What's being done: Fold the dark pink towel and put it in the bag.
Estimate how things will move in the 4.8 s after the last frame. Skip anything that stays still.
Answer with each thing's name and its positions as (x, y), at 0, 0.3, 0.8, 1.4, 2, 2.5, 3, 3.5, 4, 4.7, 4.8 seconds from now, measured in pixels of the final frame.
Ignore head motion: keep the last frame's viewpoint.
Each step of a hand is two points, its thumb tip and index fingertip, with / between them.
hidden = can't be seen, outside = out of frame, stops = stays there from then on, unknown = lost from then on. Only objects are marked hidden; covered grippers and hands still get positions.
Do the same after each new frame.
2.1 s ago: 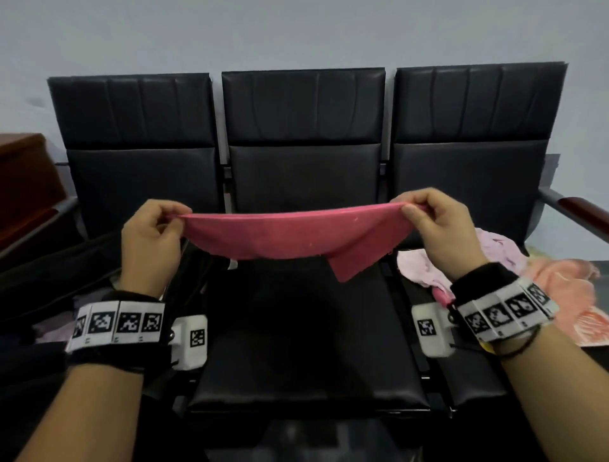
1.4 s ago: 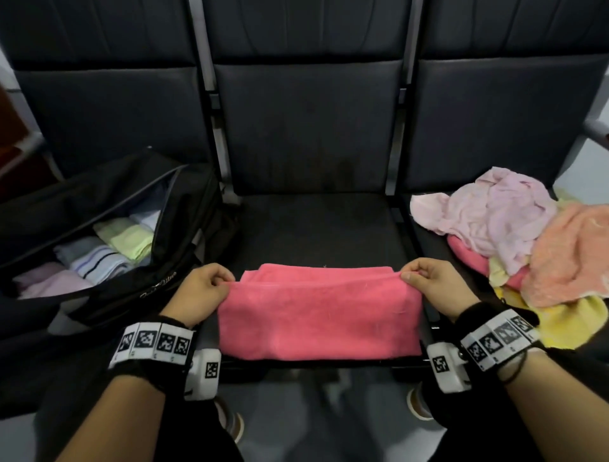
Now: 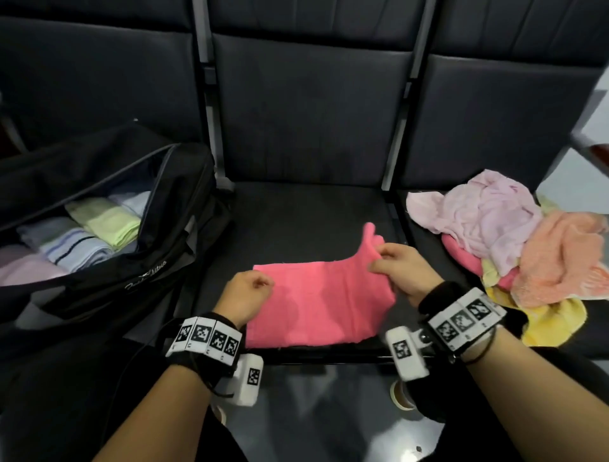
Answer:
dark pink towel: (319, 303) (288, 308) (292, 301) (292, 293) (291, 290) (302, 293) (307, 305) (309, 312) (294, 315) (195, 209) (170, 189)
left hand: (266, 290)/(274, 290) (265, 281)/(271, 289) (256, 301)/(261, 275) (303, 341)/(297, 316) (277, 316)/(285, 308) (267, 312)/(262, 305) (270, 290)/(266, 293) (271, 297)/(265, 295) (303, 327)/(301, 302) (199, 219)/(188, 196) (172, 200)/(157, 178)
right hand: (371, 269)/(368, 263) (279, 285)/(281, 274) (318, 317)/(305, 304) (327, 347)/(306, 332) (334, 336)/(310, 316) (338, 307)/(336, 299) (337, 297)/(342, 278) (336, 305)/(343, 299) (312, 294)/(297, 282) (211, 222)/(205, 203) (183, 199)/(176, 184)

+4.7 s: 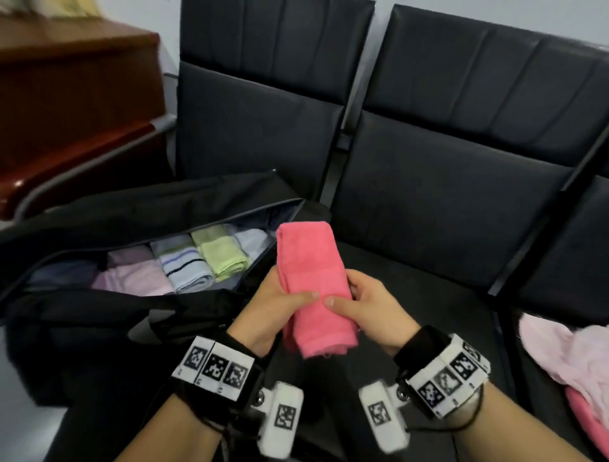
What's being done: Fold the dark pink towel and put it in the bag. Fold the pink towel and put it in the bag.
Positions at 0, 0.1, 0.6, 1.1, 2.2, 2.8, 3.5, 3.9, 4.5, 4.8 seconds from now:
dark pink towel: (314, 284) (293, 247) (248, 243) (246, 200) hidden hidden hidden hidden (276, 240) (276, 240)
light pink towel: (592, 367) (592, 367) (592, 367) (592, 367) (592, 367) (592, 367) outside (598, 403) (501, 399) (502, 396)
black duffel bag: (152, 281) (152, 281) (151, 274) (174, 245) (172, 262) (185, 250) (197, 239) stops
left hand: (315, 297)/(309, 266) (296, 267)/(286, 239) (243, 250)/(254, 257) (244, 213)/(253, 213) (313, 223)/(313, 204) (556, 390)/(569, 386) outside outside (439, 398)/(455, 405) (391, 375)/(396, 386)
right hand: (326, 303)/(325, 280) (307, 272)/(304, 253) (290, 208)/(303, 199) (309, 152)/(305, 151) (374, 241)/(376, 221) outside outside outside (454, 425)/(450, 396) (454, 397)/(449, 408)

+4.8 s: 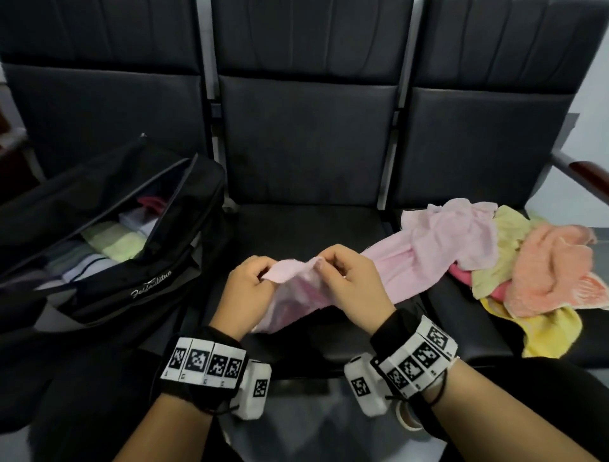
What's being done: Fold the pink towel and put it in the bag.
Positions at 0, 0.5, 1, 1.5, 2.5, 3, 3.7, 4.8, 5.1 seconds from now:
light pink towel: (385, 267) (363, 267) (296, 280) (315, 268) (301, 288) (293, 292) (300, 306) (261, 266) (273, 246)
left hand: (280, 271)/(286, 276) (248, 252)/(253, 256) (204, 247)/(210, 245) (310, 292)/(313, 285) (287, 267)/(296, 259) (283, 276)/(288, 266) (295, 288)/(304, 276) (170, 203)/(181, 185) (143, 180)/(155, 158)
right hand: (318, 261)/(316, 269) (301, 288)/(303, 293) (345, 271)/(348, 280) (308, 287)/(302, 292) (335, 276)/(315, 269) (294, 280)/(298, 286) (287, 268)/(310, 293) (371, 258)/(373, 257) (410, 198)/(410, 200)

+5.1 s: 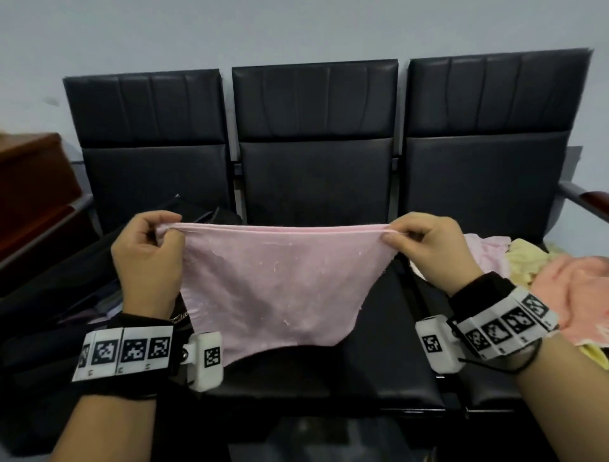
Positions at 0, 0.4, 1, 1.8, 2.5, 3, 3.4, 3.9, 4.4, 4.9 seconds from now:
light pink towel: (281, 284) (296, 274) (309, 220) (323, 342) (325, 340) (330, 344) (331, 347) (288, 349) (294, 341) (296, 339)
left hand: (169, 234)/(178, 218) (173, 217)/(182, 204) (196, 203)/(202, 193) (245, 317)/(251, 310) (258, 316)/(261, 302) (257, 352)/(270, 346) (264, 344)/(275, 338) (271, 334)/(277, 336) (266, 349)/(269, 325) (283, 359)/(290, 347)
right hand: (383, 238)/(384, 240) (407, 211)/(406, 206) (410, 192)/(411, 188) (398, 309)/(398, 310) (386, 317)/(392, 313) (393, 327)/(399, 329) (393, 333)/(398, 308) (292, 331)/(293, 302) (313, 365)/(302, 352) (326, 378)/(301, 371)

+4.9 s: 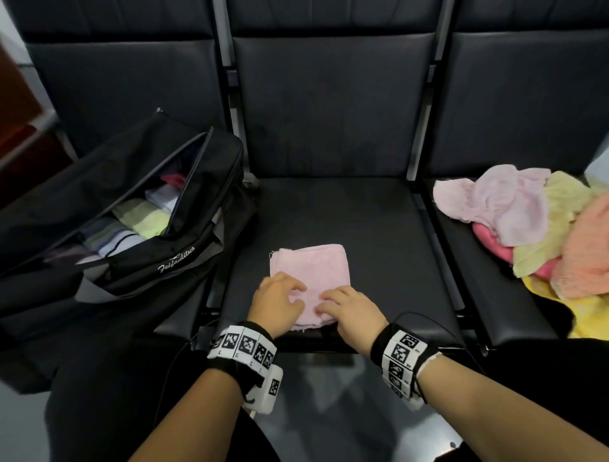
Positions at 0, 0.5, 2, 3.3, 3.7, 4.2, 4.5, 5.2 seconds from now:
light pink towel: (310, 280) (312, 279) (328, 293) (273, 260) (198, 225) (159, 196) (177, 206) (162, 201)
left hand: (297, 301)/(305, 289) (300, 303)/(307, 295) (291, 285)/(291, 287) (277, 255)/(271, 231) (184, 217)/(190, 216) (147, 195)/(154, 194) (162, 209)/(161, 205) (357, 196)/(365, 189)
right hand: (343, 319)/(316, 312) (345, 317)/(326, 304) (349, 284)/(361, 276) (278, 247)/(284, 207) (214, 229)/(206, 202) (169, 185)/(160, 179) (192, 211)/(185, 203) (414, 207)/(404, 196)

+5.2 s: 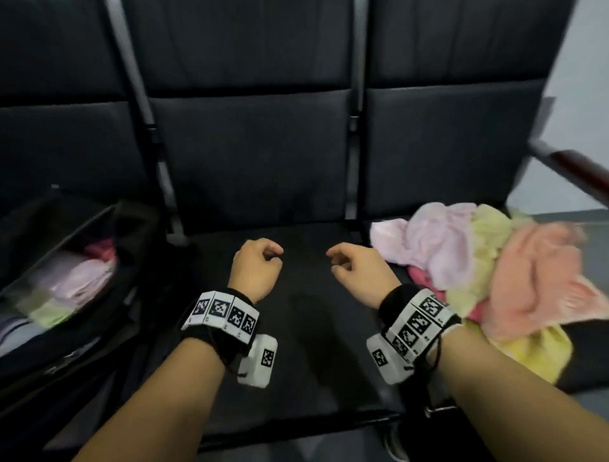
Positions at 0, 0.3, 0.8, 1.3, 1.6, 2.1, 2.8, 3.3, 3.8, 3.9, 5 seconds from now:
light pink towel: (433, 241) (433, 241) (423, 236) (382, 271) (323, 309) (300, 303) (283, 323) (276, 334) (240, 320) (235, 321) (253, 370)
left hand: (274, 261)/(282, 253) (379, 272)/(388, 265) (389, 273)/(398, 266) (387, 265)/(389, 239) (294, 306)/(301, 316) (209, 347)/(213, 354) (218, 313)/(208, 303) (213, 301)/(222, 300) (53, 276)/(63, 267) (43, 273)/(54, 262) (226, 337)/(224, 322)
right hand: (331, 269)/(322, 257) (436, 278)/(431, 265) (453, 250)/(450, 252) (412, 225)/(408, 230) (330, 242)/(322, 251) (378, 170)/(364, 176) (263, 286)/(272, 310) (261, 342)/(282, 345) (336, 337)/(336, 347) (345, 331)/(343, 340) (220, 352)/(232, 359)

